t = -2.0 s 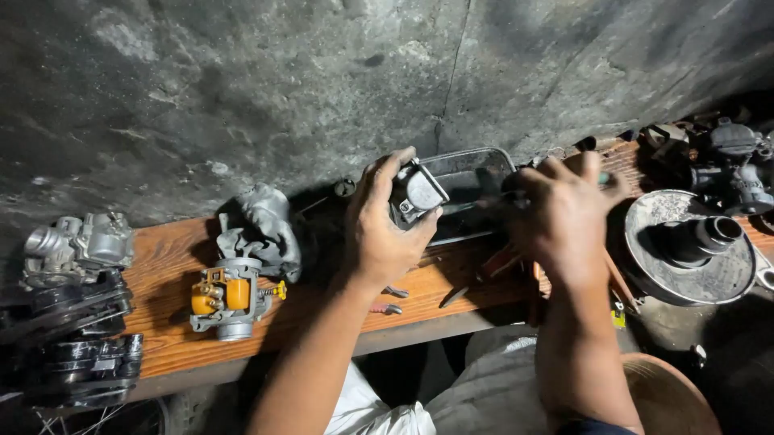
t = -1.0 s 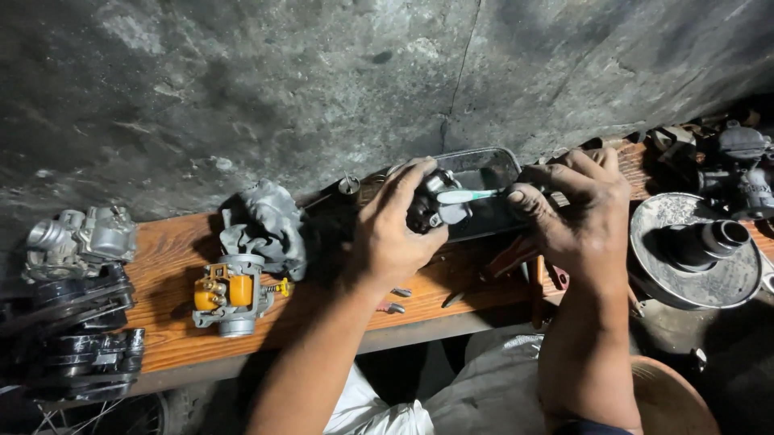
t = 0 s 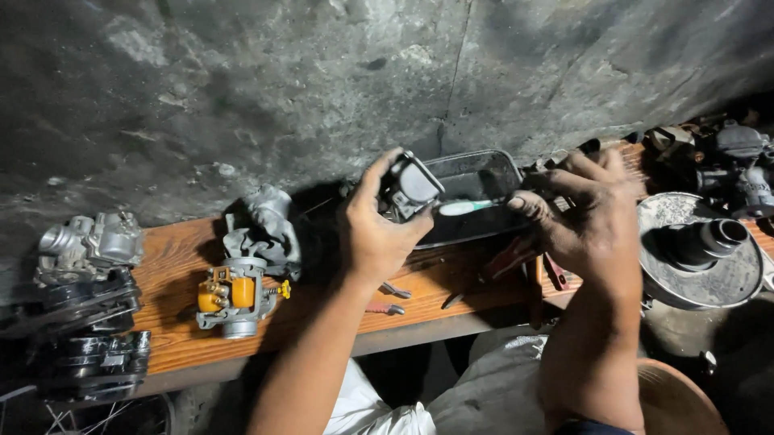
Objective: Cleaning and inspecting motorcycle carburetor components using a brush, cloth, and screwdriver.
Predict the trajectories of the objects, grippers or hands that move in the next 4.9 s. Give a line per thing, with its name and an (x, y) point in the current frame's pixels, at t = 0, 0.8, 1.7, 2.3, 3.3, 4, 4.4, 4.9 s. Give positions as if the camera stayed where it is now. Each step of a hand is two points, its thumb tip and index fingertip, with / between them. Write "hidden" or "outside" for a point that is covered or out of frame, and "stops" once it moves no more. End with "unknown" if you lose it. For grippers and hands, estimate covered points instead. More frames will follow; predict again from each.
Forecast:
metal carburetor float bowl: (410, 187) (402, 200) (403, 204) (391, 198) (339, 210) (295, 335) (296, 337) (301, 366)
white and green toothbrush: (505, 201) (475, 203) (475, 203) (497, 194) (500, 223) stops
grey cleaning cloth: (264, 232) (264, 232) (264, 232) (264, 232) (264, 232) (264, 232) (315, 222) (390, 259)
left hand: (428, 214)/(398, 151) (398, 187)/(403, 175) (388, 189)/(393, 188) (383, 190)/(373, 174) (365, 213)/(327, 189) (322, 346)/(266, 321) (328, 343)/(267, 319) (347, 380)/(267, 352)
right hand: (512, 202)/(527, 188) (477, 208)/(494, 181) (473, 210)/(492, 184) (494, 199)/(503, 183) (503, 202)/(518, 186) (267, 265)/(262, 243) (329, 225)/(312, 207) (462, 292)/(460, 283)

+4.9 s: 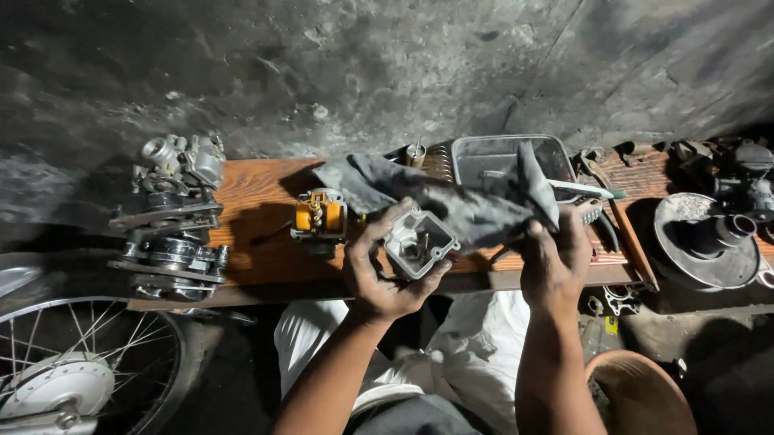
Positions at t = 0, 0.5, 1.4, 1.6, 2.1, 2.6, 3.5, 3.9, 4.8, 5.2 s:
metal carburetor float bowl: (420, 243) (445, 240) (465, 237) (458, 244) hidden hidden hidden hidden (463, 238) (468, 240)
grey cleaning cloth: (453, 203) (466, 225) (426, 204) (422, 204) (407, 211) (407, 208) (409, 200) stops
left hand: (455, 261)/(395, 226) (470, 247)/(440, 198) (458, 257)/(458, 197) (451, 272)/(451, 200) (427, 270)/(416, 225) (449, 248)/(459, 236) (465, 247)/(468, 219) (458, 253)/(466, 226) (463, 251)/(469, 222) (463, 249)/(470, 229)
right hand: (541, 220)/(536, 216) (553, 245)/(556, 246) (525, 235)/(531, 223) (478, 257)/(480, 239) (459, 244)/(472, 210) (457, 250)/(457, 219) (479, 257)/(486, 222) (469, 252)/(473, 217) (479, 252)/(498, 225) (476, 249)/(488, 232)

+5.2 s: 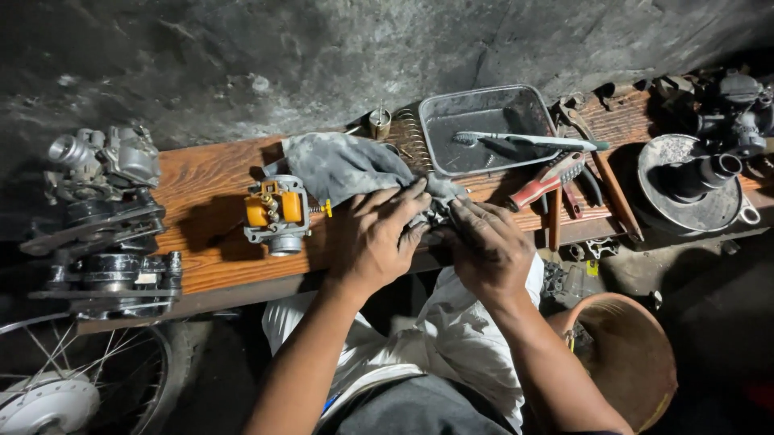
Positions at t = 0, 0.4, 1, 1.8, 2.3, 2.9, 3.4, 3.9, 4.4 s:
metal carburetor float bowl: (432, 215) (439, 210) (435, 203) (438, 205) (438, 206) (433, 210) (429, 214) (436, 213) (450, 207)
left hand: (427, 226)/(432, 203) (430, 223)/(446, 187) (425, 216)/(439, 186) (421, 223)/(434, 187) (421, 221)/(434, 187) (414, 227)/(432, 189) (411, 220)/(422, 207) (431, 224)/(431, 181) (434, 224)/(450, 166)
right hand: (441, 224)/(451, 204) (441, 229)/(449, 190) (441, 222)/(446, 181) (444, 222)/(447, 181) (440, 226)/(451, 189) (433, 234)/(433, 180) (439, 228)/(453, 204) (465, 211)/(467, 210) (486, 207)/(494, 199)

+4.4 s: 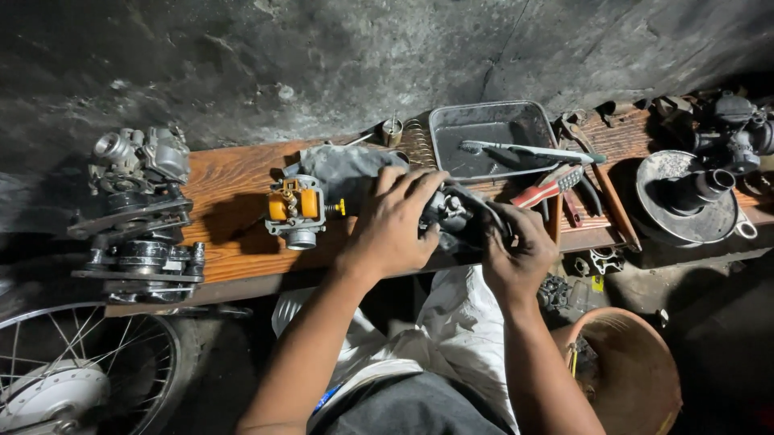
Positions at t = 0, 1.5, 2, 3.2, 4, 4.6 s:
metal carburetor float bowl: (450, 210) (415, 223) (412, 224) (409, 213) (422, 218) (406, 221)
grey cleaning cloth: (381, 173) (378, 189) (370, 189) (370, 185) (381, 191) (377, 190)
left hand: (434, 227)/(450, 172) (424, 234)/(402, 204) (424, 231)/(406, 203) (416, 231)/(404, 194) (413, 233)/(402, 198) (402, 233)/(398, 198)
right hand: (484, 212)/(491, 204) (440, 265)/(439, 209) (443, 244)/(433, 223) (426, 220)/(438, 197) (464, 201)/(457, 197) (438, 231)/(426, 184)

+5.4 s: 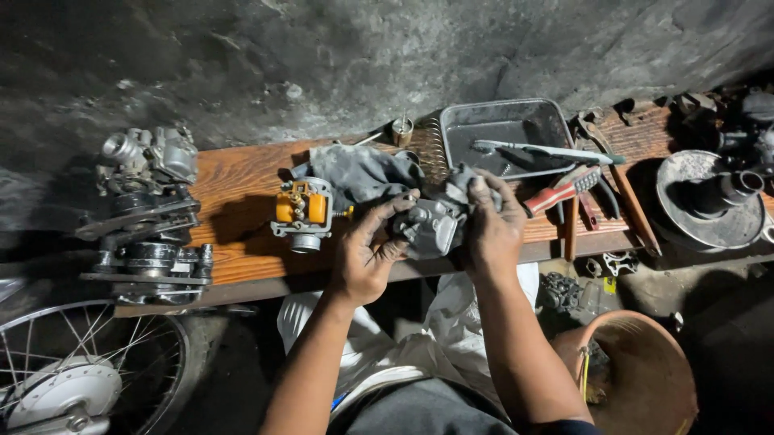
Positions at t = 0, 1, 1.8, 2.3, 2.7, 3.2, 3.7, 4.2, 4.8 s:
metal carburetor float bowl: (429, 226) (411, 211) (431, 207) (465, 191) (469, 183) (419, 206) (413, 205) (406, 203) (408, 210)
grey cleaning cloth: (389, 181) (381, 183) (381, 176) (389, 185) (396, 184) (415, 186) (386, 181) (396, 192) (393, 185)
left hand: (416, 233)/(417, 204) (414, 227)/(397, 201) (457, 227)/(410, 192) (414, 226)/(422, 212) (442, 233)/(410, 172) (418, 220)/(410, 173) (429, 225)/(406, 175) (410, 228)/(389, 179) (411, 231)/(397, 191)
right hand: (474, 178)/(473, 170) (438, 227)/(437, 223) (449, 211)/(455, 172) (498, 189)/(488, 166) (480, 189)/(495, 160) (488, 213)/(499, 164) (428, 223)/(439, 175) (439, 244)/(427, 231) (421, 216)/(425, 171)

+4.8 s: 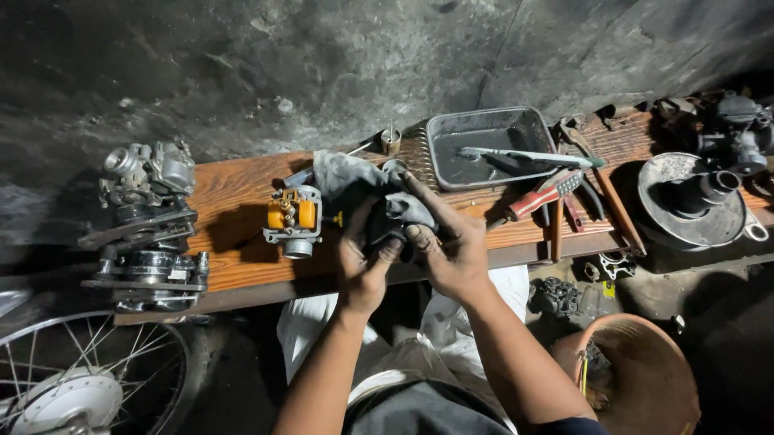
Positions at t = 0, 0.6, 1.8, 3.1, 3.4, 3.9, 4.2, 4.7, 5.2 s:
metal carburetor float bowl: (394, 220) (399, 220) (396, 225) (399, 214) (405, 219) (404, 218) (410, 219) (402, 209) (396, 208)
grey cleaning cloth: (377, 196) (418, 215) (423, 209) (393, 204) (393, 203) (394, 205) (385, 196) (425, 200) (363, 190)
left hand: (397, 239)/(384, 202) (404, 236)/(389, 194) (377, 238)/(385, 205) (404, 225)/(402, 206) (406, 233)/(400, 208) (393, 228)/(400, 211) (392, 219)/(395, 219) (385, 202)/(398, 210) (409, 224)/(394, 198)
right hand: (403, 224)/(405, 182) (460, 210)/(480, 189) (450, 190)/(464, 178) (418, 214)/(429, 195) (420, 229)/(431, 200) (429, 226)/(422, 194) (430, 227)/(424, 189) (474, 180)/(491, 163) (397, 234)/(421, 193)

